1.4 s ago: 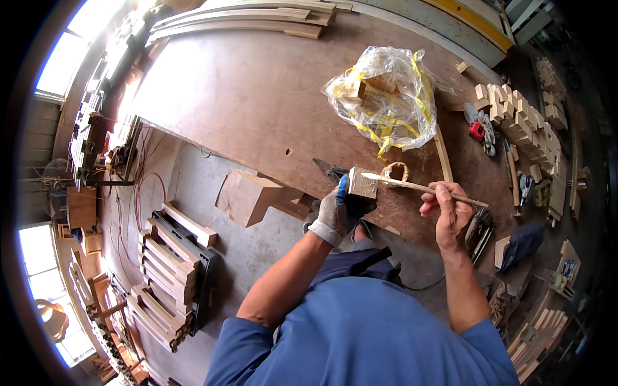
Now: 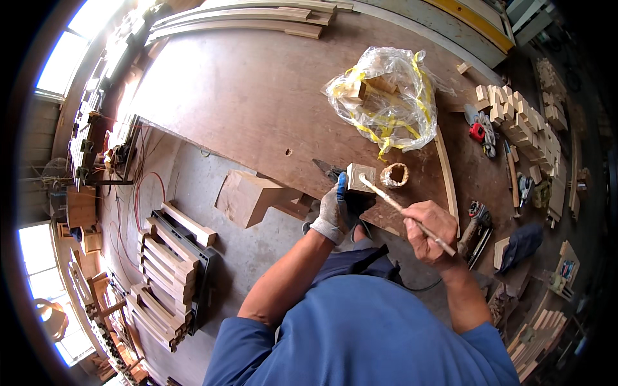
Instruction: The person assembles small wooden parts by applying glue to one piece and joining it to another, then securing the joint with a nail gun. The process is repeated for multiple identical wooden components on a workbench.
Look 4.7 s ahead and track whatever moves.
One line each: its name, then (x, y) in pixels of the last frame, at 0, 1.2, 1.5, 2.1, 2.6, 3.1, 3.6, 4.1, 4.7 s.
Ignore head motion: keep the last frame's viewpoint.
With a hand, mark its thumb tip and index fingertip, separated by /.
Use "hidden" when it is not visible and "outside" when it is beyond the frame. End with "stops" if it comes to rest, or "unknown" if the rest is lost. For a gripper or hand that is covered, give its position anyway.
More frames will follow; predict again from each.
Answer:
small square wooden block: (361, 179) (287, 236) (240, 215) (238, 201) (242, 206) (244, 200) stops
long wooden glue brush: (407, 214) (424, 163) stops
left hand: (341, 173)/(360, 172) (272, 248)/(284, 217) (247, 232)/(231, 200) (236, 215)/(242, 184) (243, 224)/(243, 192) (244, 216)/(246, 185) stops
right hand: (413, 219)/(409, 213) (410, 174)/(415, 182) (376, 225)/(384, 226) (262, 235)/(283, 180) (271, 229)/(275, 177) (269, 229)/(271, 175) stops

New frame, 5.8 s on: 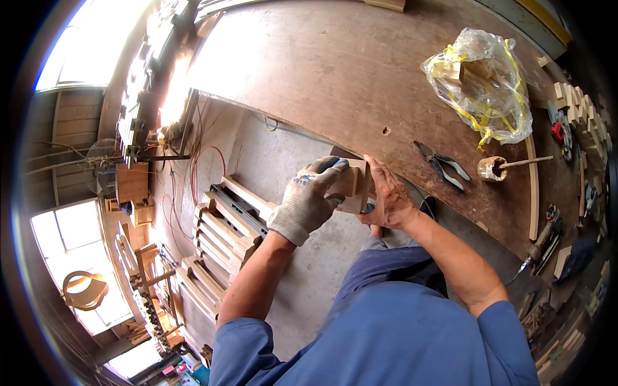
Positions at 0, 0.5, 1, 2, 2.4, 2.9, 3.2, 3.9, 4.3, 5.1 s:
gray and red pneumatic nail gun: (547, 234) (547, 234) (546, 226) (448, 209) (432, 196) (424, 193) (420, 188) (417, 190) stops
right hand: (363, 212)/(369, 155) (461, 203)/(477, 185) (538, 231)/(551, 229) (449, 240)/(453, 232) (431, 230)/(434, 212) (427, 228)/(426, 202) (425, 218)/(420, 206) (418, 221)/(418, 199) stops

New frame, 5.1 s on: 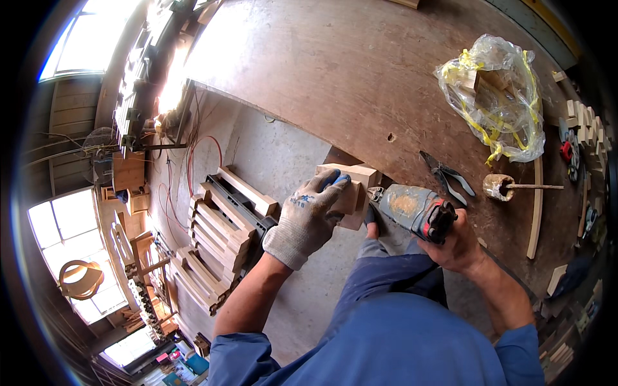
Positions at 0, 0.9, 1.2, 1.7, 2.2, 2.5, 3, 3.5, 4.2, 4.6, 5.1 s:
small square wooden block: (348, 198) (348, 197) (348, 197) (348, 196) (348, 196) (348, 196) (347, 195) (346, 195) (336, 187) (333, 193) (332, 192)
gray and red pneumatic nail gun: (416, 211) (413, 210) (414, 214) (411, 226) (410, 225) (409, 225) (409, 224) (432, 232) (480, 245) (468, 244) (458, 241)
right hand: (415, 241)/(417, 221) (412, 239)/(410, 218) (417, 243)/(415, 220) (415, 257)/(412, 236) (415, 254)/(415, 237) (413, 251)/(417, 241) (412, 249)/(419, 239) (430, 259)/(433, 246) (475, 264)/(476, 247) (465, 266)/(466, 250) (454, 263)/(459, 247)

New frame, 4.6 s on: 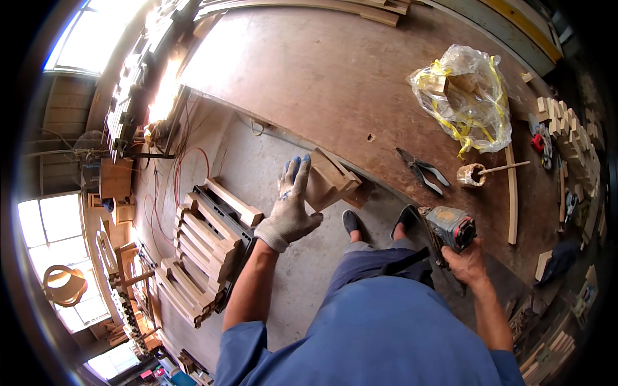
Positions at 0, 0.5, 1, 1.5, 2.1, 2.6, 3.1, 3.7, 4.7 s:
small square wooden block: (320, 186) (318, 185) (323, 187) (335, 181) (335, 181) (326, 184) (327, 192) stops
gray and red pneumatic nail gun: (448, 229) (438, 225) (426, 223) (415, 197) (419, 193) (397, 204) (390, 202) (385, 208) (385, 207)
left hand: (316, 212)/(305, 157) (304, 200)/(318, 157) (307, 205)/(303, 163) (327, 207)/(303, 186) (325, 206)/(310, 189) (331, 203)/(311, 167) (344, 222)/(316, 174) (344, 216)/(320, 180) unknown
right hand: (447, 249)/(446, 235) (436, 246)/(440, 231) (424, 243)/(425, 223) (412, 230)/(420, 215) (422, 226)/(421, 223) (398, 230)/(398, 217) (394, 229)/(396, 217) (384, 238)/(387, 226) (385, 235)/(383, 221)

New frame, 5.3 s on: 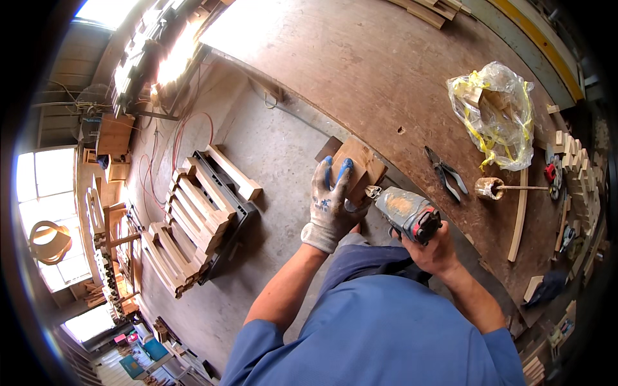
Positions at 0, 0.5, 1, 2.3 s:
small square wooden block: (353, 177) (352, 174) (353, 173) (338, 175)
gray and red pneumatic nail gun: (408, 212) (397, 216) (397, 216) (528, 248)
left hand: (363, 203)/(350, 162) (362, 204)/(351, 162) (364, 202)/(352, 162) (352, 201)/(336, 162)
right hand: (404, 234)/(403, 228) (391, 242)/(398, 226) (391, 243)/(397, 226) (519, 255)/(526, 255)

